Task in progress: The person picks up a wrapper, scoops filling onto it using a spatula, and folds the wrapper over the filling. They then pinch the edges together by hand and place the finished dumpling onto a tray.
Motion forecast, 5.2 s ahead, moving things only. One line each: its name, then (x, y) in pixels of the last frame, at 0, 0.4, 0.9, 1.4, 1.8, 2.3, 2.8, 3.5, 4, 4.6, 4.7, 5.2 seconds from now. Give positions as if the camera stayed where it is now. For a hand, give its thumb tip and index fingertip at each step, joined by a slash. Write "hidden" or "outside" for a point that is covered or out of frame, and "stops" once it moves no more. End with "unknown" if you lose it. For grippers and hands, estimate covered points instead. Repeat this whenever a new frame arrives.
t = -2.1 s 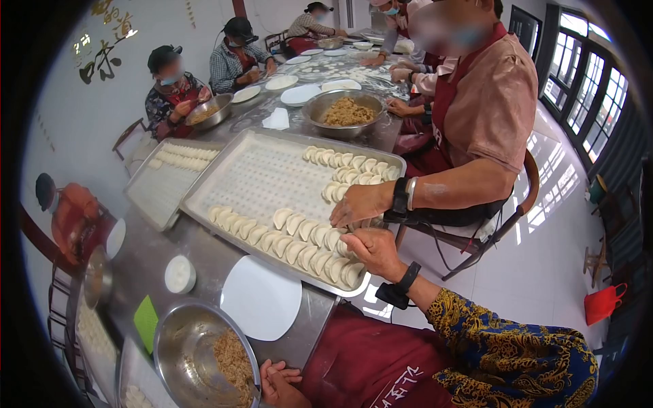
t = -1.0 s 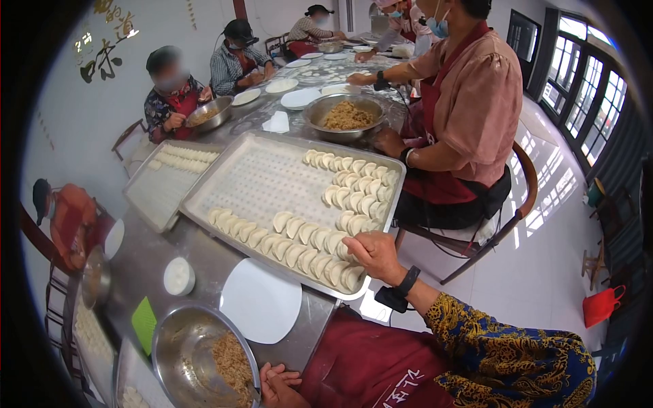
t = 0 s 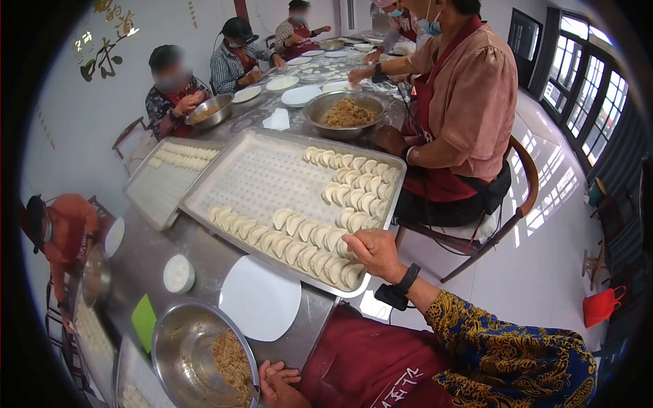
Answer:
round white dumpling wrapper: hidden hidden hidden hidden hidden hidden hidden (255, 319) (251, 323) (292, 402) stops
left hand: (269, 370)/(267, 360) (269, 369)/(268, 360) (268, 370)/(267, 361) (269, 371)/(267, 361) (268, 371)/(267, 361) (268, 370)/(270, 362) (277, 381)/(281, 372) (303, 401)/(307, 390) (285, 401)/(287, 388) (302, 400)/(297, 387) (301, 402)/(297, 389) (296, 407)/(292, 393)
right hand: (346, 238)/(355, 249) (347, 238)/(355, 249) (348, 238)/(355, 249) (348, 238)/(356, 249) (348, 237)/(356, 249) (348, 238)/(355, 249) (345, 240)/(350, 248) (276, 327)/(266, 311) (261, 324)/(259, 317) (299, 393)/(291, 388) (300, 394)/(292, 389) (305, 395)/(298, 387)

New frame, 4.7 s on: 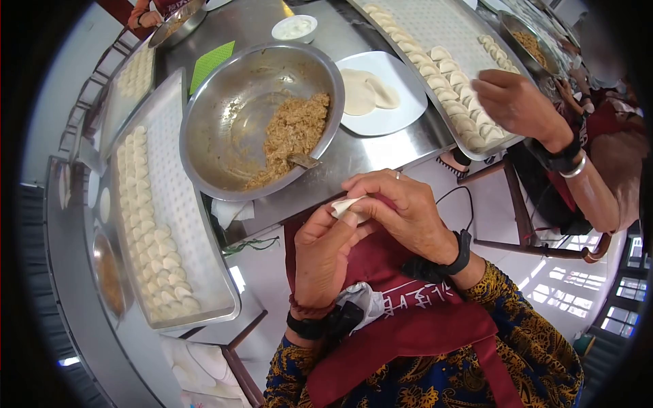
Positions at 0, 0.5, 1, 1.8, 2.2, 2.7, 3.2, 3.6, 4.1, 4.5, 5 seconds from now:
round white dumpling wrapper: (346, 206) (349, 209) (349, 217) (343, 226) (351, 229) (354, 229) (350, 225) (331, 226) (301, 231) (284, 232) (267, 222)
small metal filling spatula: (304, 161) (304, 161) (304, 161) (304, 161) (304, 161) (304, 161) (304, 161) (304, 161) (304, 161) (297, 160) (285, 140)
left hand: (348, 215)/(356, 197) (339, 216)/(348, 196) (345, 220)/(348, 205) (337, 219)/(337, 208) (332, 215)/(339, 208) (344, 221)/(346, 215) (307, 207)/(341, 198) (314, 215)/(330, 197) (291, 225)/(304, 209) (277, 226)/(287, 210) (256, 217)/(271, 204)
right hand: (360, 203)/(356, 191) (362, 209)/(358, 196) (365, 203)/(359, 204) (359, 218)/(357, 214) (354, 215)/(352, 211) (357, 207)/(356, 209) (349, 203)/(348, 204) (331, 202)/(336, 198) (339, 181)/(345, 160) (304, 170)/(300, 155) (299, 138)/(297, 127)

